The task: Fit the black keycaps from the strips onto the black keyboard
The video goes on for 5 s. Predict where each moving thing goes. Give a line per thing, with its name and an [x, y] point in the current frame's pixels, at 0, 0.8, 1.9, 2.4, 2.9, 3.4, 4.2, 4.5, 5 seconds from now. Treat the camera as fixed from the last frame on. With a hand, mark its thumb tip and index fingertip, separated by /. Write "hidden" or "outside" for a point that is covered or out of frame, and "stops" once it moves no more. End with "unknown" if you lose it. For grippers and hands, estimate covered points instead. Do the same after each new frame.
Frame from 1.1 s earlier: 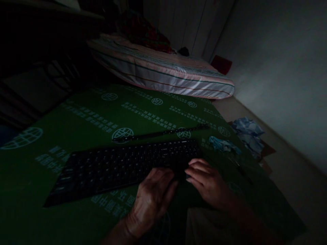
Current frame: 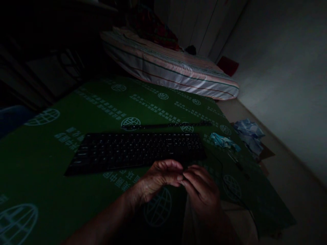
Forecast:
small black keycap: [183, 171] [194, 159] [191, 149] [192, 150] hidden hidden hidden hidden hidden
left hand: [183, 181]/[182, 170] [188, 185]/[186, 174] [189, 189]/[187, 177] [190, 188]/[187, 177] [189, 187]/[187, 176] [189, 187]/[187, 176] [189, 186]/[186, 175] [187, 184]/[185, 174] [187, 183]/[184, 174]
right hand: [187, 180]/[181, 176] [196, 160]/[192, 159] [192, 153]/[190, 153] [192, 153]/[190, 153] [192, 159]/[189, 152] [193, 160]/[191, 151] [192, 160]/[191, 153] [192, 159]/[191, 151] [200, 152]/[197, 147]

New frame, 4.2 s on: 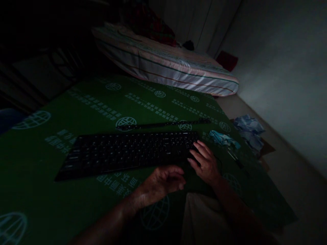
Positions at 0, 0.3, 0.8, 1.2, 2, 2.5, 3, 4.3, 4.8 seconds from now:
left hand: [186, 188]/[183, 176] [184, 186]/[182, 175] [184, 185]/[182, 174] [185, 186]/[182, 176] [175, 167]/[179, 157] [176, 165]/[177, 156] [175, 164]/[177, 156] [171, 164]/[175, 158] [168, 165]/[173, 160]
right hand: [190, 160]/[189, 152] [190, 158]/[189, 150] [198, 151]/[195, 146] [202, 149]/[198, 144] [201, 143]/[198, 140] [198, 142]/[196, 138] [197, 141]/[195, 138] [205, 134]/[202, 130] [200, 122]/[200, 120]

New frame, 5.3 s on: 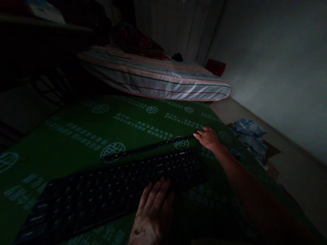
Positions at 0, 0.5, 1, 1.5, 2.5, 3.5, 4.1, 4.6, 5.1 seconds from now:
small black keycap: hidden hidden hidden hidden [180, 206] [179, 215] [179, 213] [198, 192] [202, 175]
left hand: [170, 205]/[175, 193] [171, 206]/[174, 194] [171, 207]/[174, 195] [171, 206]/[175, 194] [182, 214]/[180, 205] [182, 224]/[181, 212] [180, 219]/[181, 210] [186, 226]/[184, 211] [186, 228]/[185, 217]
right hand: [195, 135]/[197, 134] [194, 129]/[193, 131] [194, 130]/[192, 127] [194, 130]/[192, 129] [180, 212]/[179, 215] [176, 220]/[172, 211] [178, 215]/[175, 215] [199, 196]/[196, 195] [204, 180]/[199, 176]

